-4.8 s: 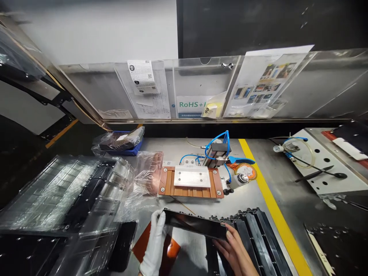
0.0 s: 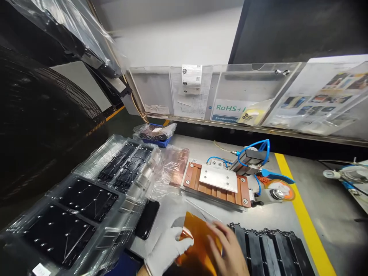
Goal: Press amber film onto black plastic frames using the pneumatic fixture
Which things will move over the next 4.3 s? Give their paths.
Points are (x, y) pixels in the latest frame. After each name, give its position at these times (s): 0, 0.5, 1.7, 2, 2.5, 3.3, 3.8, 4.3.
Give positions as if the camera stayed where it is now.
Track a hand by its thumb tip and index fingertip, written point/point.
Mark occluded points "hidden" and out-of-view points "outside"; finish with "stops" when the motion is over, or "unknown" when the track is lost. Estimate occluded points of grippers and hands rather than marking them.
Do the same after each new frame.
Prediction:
amber film sheet: hidden hidden (253, 228) (268, 217) (218, 226) (226, 181) (222, 171) (221, 172)
stack of amber film sheets: (200, 245) hidden (199, 250) (180, 245) (174, 238) (168, 230) stops
left hand: (193, 244)/(193, 243) (200, 244)/(203, 247) (183, 229)/(183, 242) (169, 226)/(167, 223) (215, 224)/(211, 231) (205, 177)/(201, 182) (205, 169)/(199, 172) (206, 168)/(198, 171)
right hand: (210, 238)/(208, 224) (202, 242)/(195, 235) (280, 226)/(277, 224) (279, 219)/(278, 217) (218, 224)/(217, 222) (245, 187)/(240, 196) (236, 177)/(241, 185) unknown

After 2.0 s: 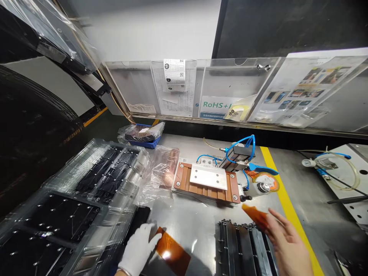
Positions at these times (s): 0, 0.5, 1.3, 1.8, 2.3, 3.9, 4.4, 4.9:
black plastic frame: hidden hidden hidden hidden hidden (211, 213) (209, 186) (209, 176)
amber film sheet: (256, 216) (208, 233) (215, 182) (211, 171) (211, 172) (212, 175) (212, 175) hidden
stack of amber film sheets: (173, 251) (169, 244) (164, 235) stops
left hand: (160, 233)/(159, 229) (206, 228)/(202, 235) (194, 178)/(191, 183) (195, 170)/(189, 173) (195, 169)/(188, 172) (206, 217)/(206, 211) (205, 194)/(204, 193) (205, 190)/(209, 187)
right hand: (266, 216)/(265, 212) (208, 228)/(207, 225) (234, 185)/(230, 194) (225, 175)/(230, 183) unknown

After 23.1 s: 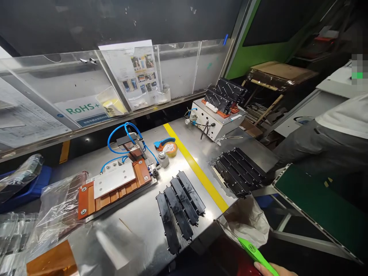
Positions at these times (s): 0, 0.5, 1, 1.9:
stack of amber film sheets: (53, 263) (53, 263) (90, 267) hidden

